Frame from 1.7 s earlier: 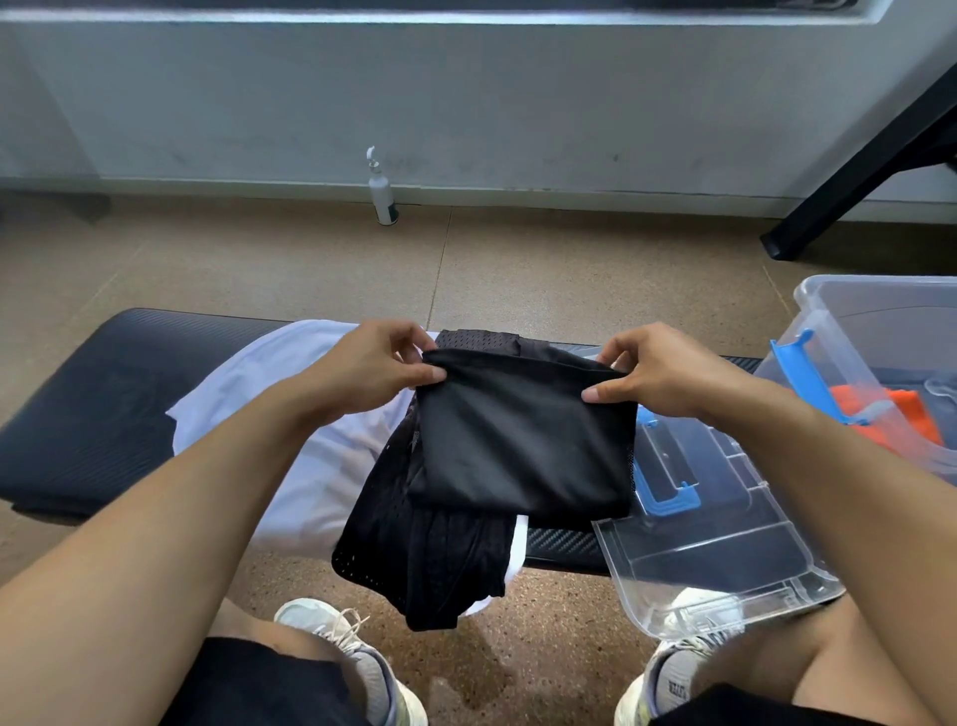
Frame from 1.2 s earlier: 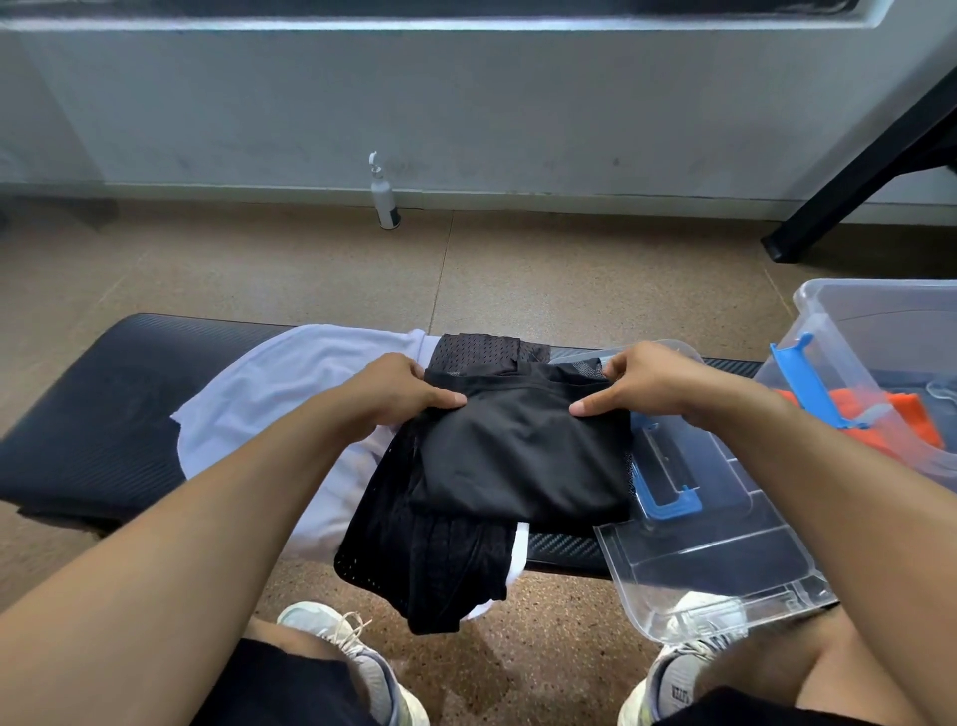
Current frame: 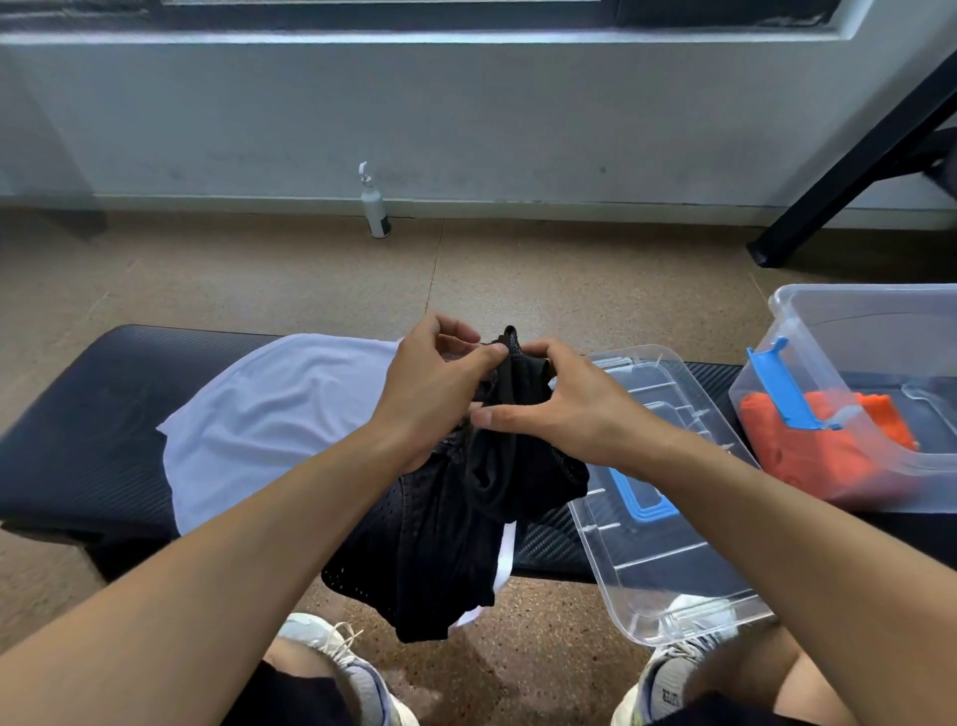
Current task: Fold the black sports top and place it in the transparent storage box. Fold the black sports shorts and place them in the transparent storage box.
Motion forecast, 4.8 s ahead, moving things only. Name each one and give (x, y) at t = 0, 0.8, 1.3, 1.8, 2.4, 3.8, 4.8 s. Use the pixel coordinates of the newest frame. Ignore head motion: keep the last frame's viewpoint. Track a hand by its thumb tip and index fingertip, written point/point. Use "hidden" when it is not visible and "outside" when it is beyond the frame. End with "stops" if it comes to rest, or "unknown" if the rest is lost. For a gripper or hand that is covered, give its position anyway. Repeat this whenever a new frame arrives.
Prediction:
black sports shorts: (520, 442) (534, 448) (520, 429) (817, 256) (880, 374) hidden (870, 392)
black mesh sports top: (423, 539) (423, 539) (423, 539) (423, 539) (423, 539) (457, 527) (386, 519)
left hand: (501, 343)/(478, 337) (502, 435)/(488, 395) (477, 397)/(498, 346) (742, 315)/(723, 220) (940, 470)/(833, 319) (506, 388)/(480, 338) (462, 374)/(453, 376)
right hand: (473, 415)/(508, 356) (524, 440)/(497, 360) (518, 436)/(517, 389) (822, 251)/(842, 225) (889, 394)/(890, 391) (634, 294)/(628, 263) (476, 423)/(461, 362)

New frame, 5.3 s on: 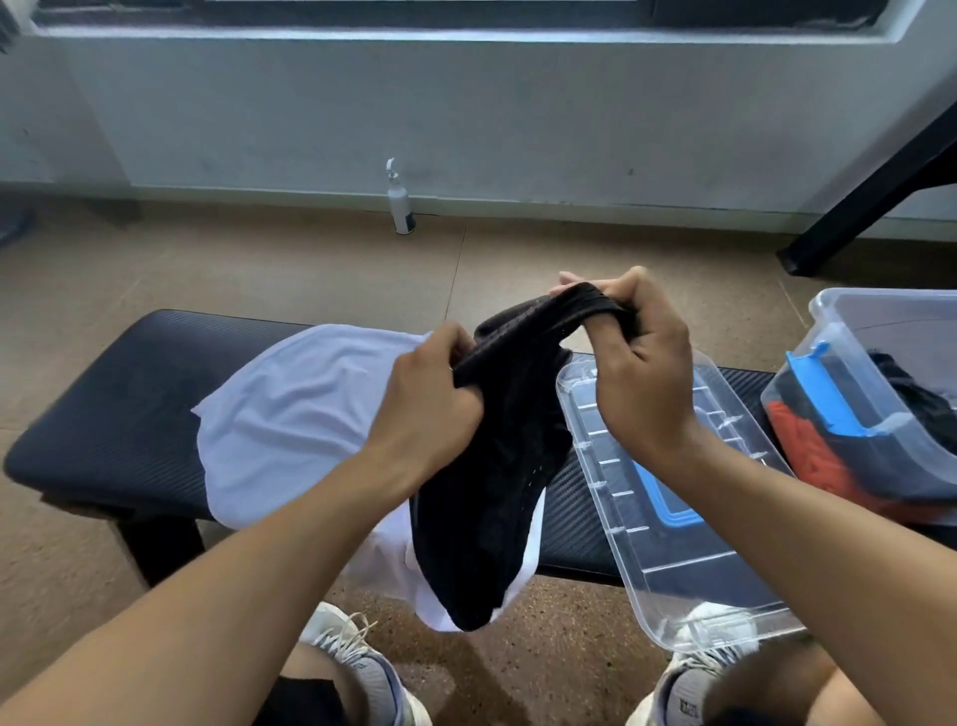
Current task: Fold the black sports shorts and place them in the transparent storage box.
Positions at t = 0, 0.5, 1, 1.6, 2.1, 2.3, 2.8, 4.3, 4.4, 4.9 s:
black mesh sports top: (496, 457) (461, 422) (579, 379) (521, 310) (596, 382) (574, 466) (568, 516) (579, 534) (579, 536) (583, 367)
left hand: (465, 385)/(473, 374) (473, 339)/(476, 370) (536, 480)/(502, 424) (350, 228)/(364, 255) (406, 65)/(380, 94) (430, 253)/(420, 257) (469, 323)/(441, 345) (475, 477)/(460, 456) (468, 469)/(456, 455) (446, 244)/(398, 222)
right hand: (585, 299)/(596, 325) (518, 421)/(540, 425) (614, 311)/(600, 307) (688, 280)/(663, 285) (786, 98)/(746, 103) (704, 280)/(701, 285) (534, 419)/(551, 365) (642, 454)/(663, 425) (648, 447)/(680, 423) (729, 171)/(774, 148)

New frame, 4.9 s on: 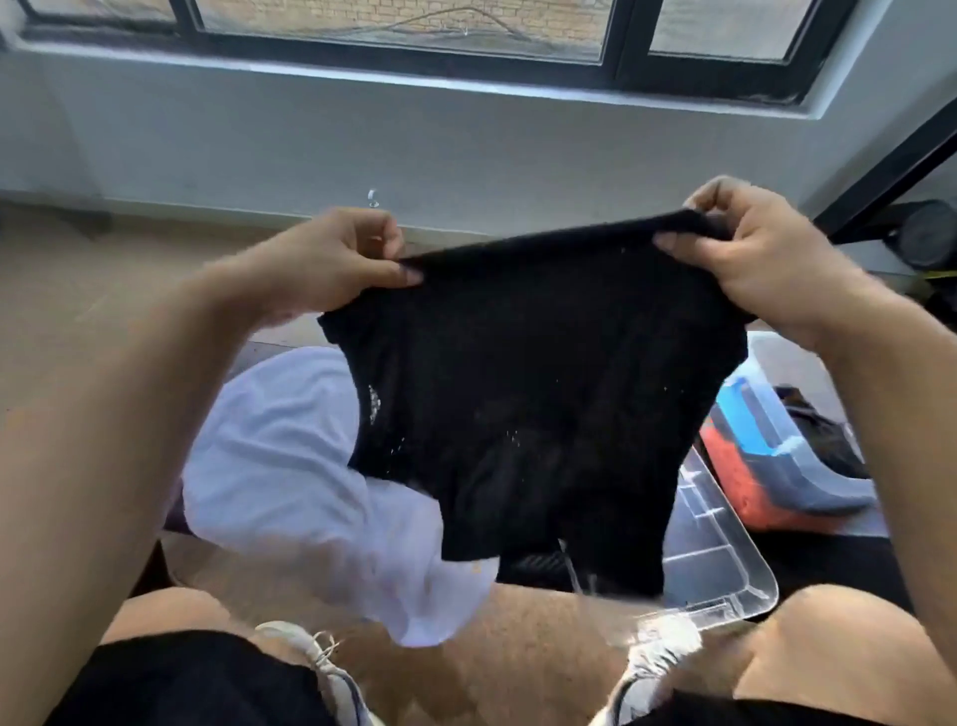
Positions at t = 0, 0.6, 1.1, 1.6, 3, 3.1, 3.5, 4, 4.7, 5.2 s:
black mesh sports top: (538, 392) (517, 460) (529, 493) (531, 490) (522, 505) (520, 497) (517, 499) (509, 501) (494, 476) (494, 498)
left hand: (426, 284)/(386, 265) (384, 512)/(385, 485) (458, 429)/(431, 421) (427, 478)/(397, 451) (458, 396)/(457, 393) (439, 377)/(438, 378) (381, 394)/(383, 395) (343, 384)/(332, 364) (375, 321)/(377, 347) (366, 461)/(351, 466)
right hand: (656, 237)/(686, 225) (613, 543)/(601, 516) (587, 407)/(619, 383) (600, 344)/(610, 360) (583, 444)/(597, 440) (610, 432)/(624, 427) (625, 447)/(630, 390) (624, 443)/(658, 453) (620, 362)/(624, 385) (647, 502)/(668, 505)

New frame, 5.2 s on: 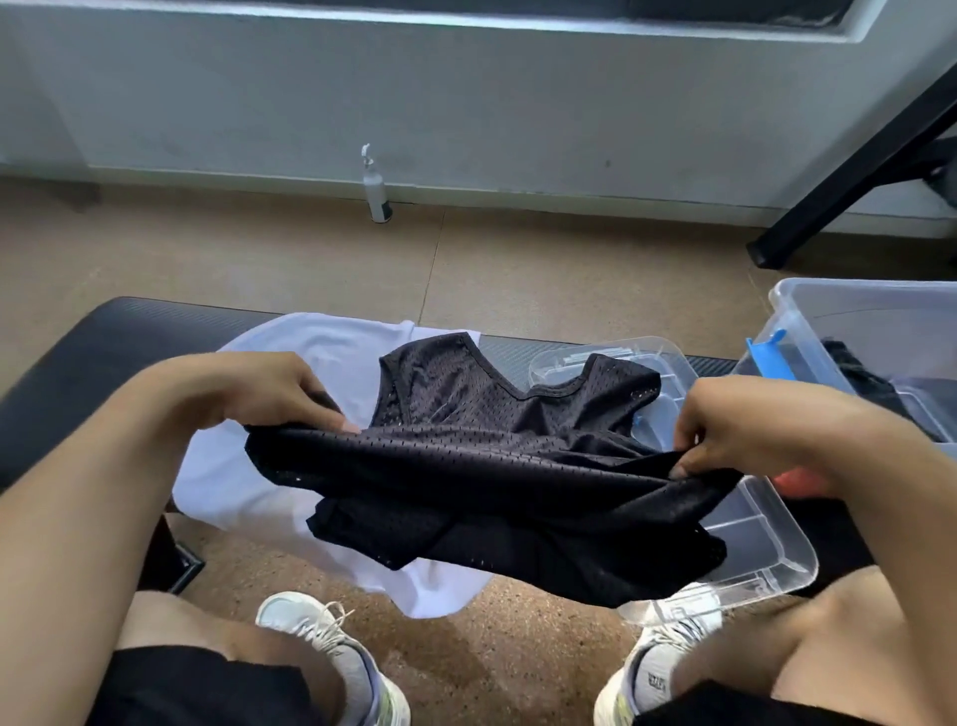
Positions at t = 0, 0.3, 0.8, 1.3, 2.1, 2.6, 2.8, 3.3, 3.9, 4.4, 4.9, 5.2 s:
black mesh sports top: (501, 472) (508, 467) (510, 472) (504, 459) (514, 211) (515, 434) (509, 439) (515, 434) (502, 434) (494, 424) (504, 412) (501, 414)
left hand: (359, 435)/(344, 441) (421, 338)/(409, 353) (446, 377)/(424, 347) (414, 350)/(409, 339) (342, 158)/(340, 120) (349, 544)/(369, 507) (383, 427)/(366, 431) (572, 479)/(561, 438) (699, 581)/(665, 507) (682, 489)/(676, 479) (663, 473)/(645, 477) (665, 474)/(640, 471)
right hand: (671, 472)/(694, 476) (620, 341)/(629, 343) (589, 387)/(633, 385) (628, 370)/(642, 373) (730, 168)/(731, 144) (687, 513)/(663, 520) (634, 526)/(649, 522) (622, 372)/(668, 355) (624, 384)/(635, 384) (630, 360)/(639, 342) (692, 296)/(712, 269) (710, 275)/(731, 246)

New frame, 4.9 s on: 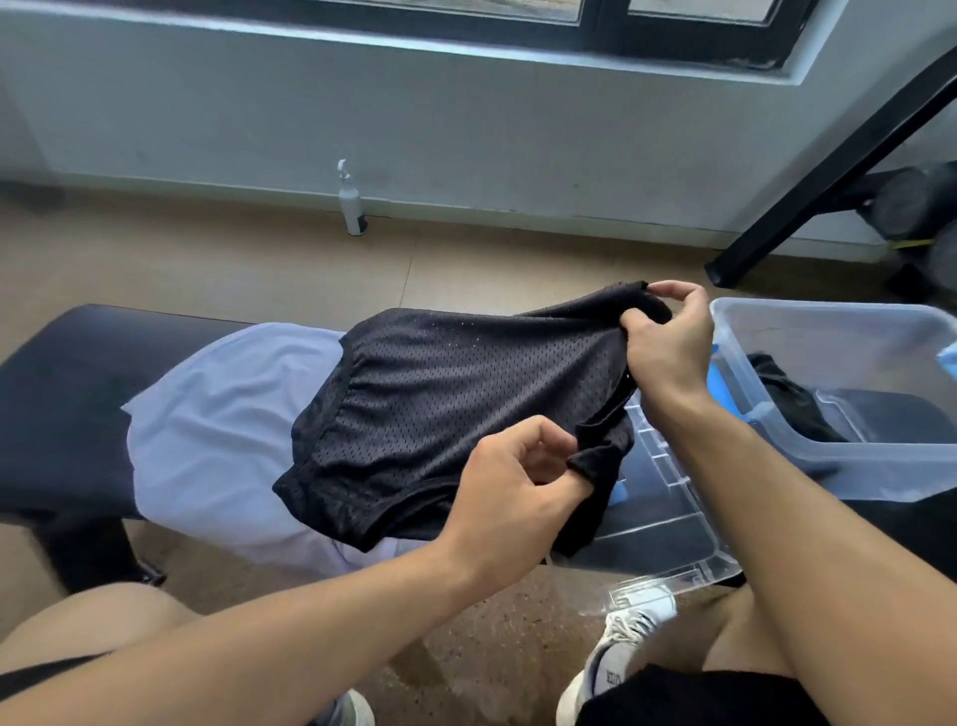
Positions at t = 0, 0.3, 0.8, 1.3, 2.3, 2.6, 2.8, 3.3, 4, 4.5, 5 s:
black mesh sports top: (464, 416) (460, 418) (419, 449) (387, 452) (400, 425) (425, 424) (448, 450) (471, 451) (481, 434) (492, 444) (497, 435)
left hand: (602, 469)/(585, 473) (599, 468)/(579, 466) (310, 479)/(314, 466) (234, 472)/(251, 450) (333, 404)/(328, 400) (358, 381)/(364, 381) (360, 374)/(343, 345) (420, 400)/(400, 365) (418, 367)/(414, 355) (469, 433)/(463, 369) (466, 438)/(453, 368)
right hand: (636, 312)/(654, 288) (650, 293)/(667, 268) (424, 310)/(423, 281) (391, 311)/(390, 304) (480, 335)/(492, 315) (554, 338)/(575, 326) (582, 435)/(595, 404) (514, 380)/(536, 368) (570, 384)/(582, 374) (544, 403)/(584, 400) (556, 373)/(557, 362)

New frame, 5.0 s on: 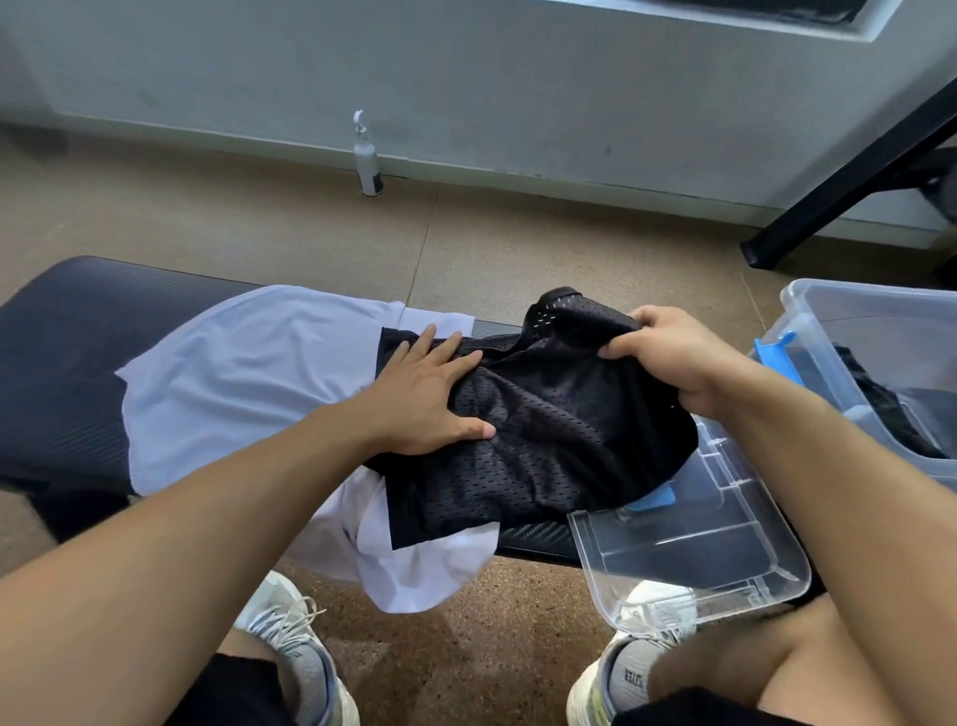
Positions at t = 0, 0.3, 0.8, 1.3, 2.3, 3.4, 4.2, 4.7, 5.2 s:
black mesh sports top: (535, 427) (528, 424) (440, 460) (433, 433) (436, 404) (445, 407) (458, 428) (440, 416) (445, 425)
left hand: (495, 425)/(481, 345) (497, 363)/(488, 303) (443, 322)/(434, 359) (389, 357)/(381, 309) (423, 442)/(423, 426) (434, 386)/(416, 358) (438, 421)/(432, 388) (423, 415)/(418, 332) (435, 420)/(428, 385)
right hand: (600, 357)/(602, 345) (599, 325)/(604, 310) (422, 422)/(402, 396) (452, 562)/(422, 454) (508, 386)/(496, 387) (484, 390)/(483, 351) (467, 451)/(470, 402) (449, 429)/(470, 388) (466, 444)/(475, 370)

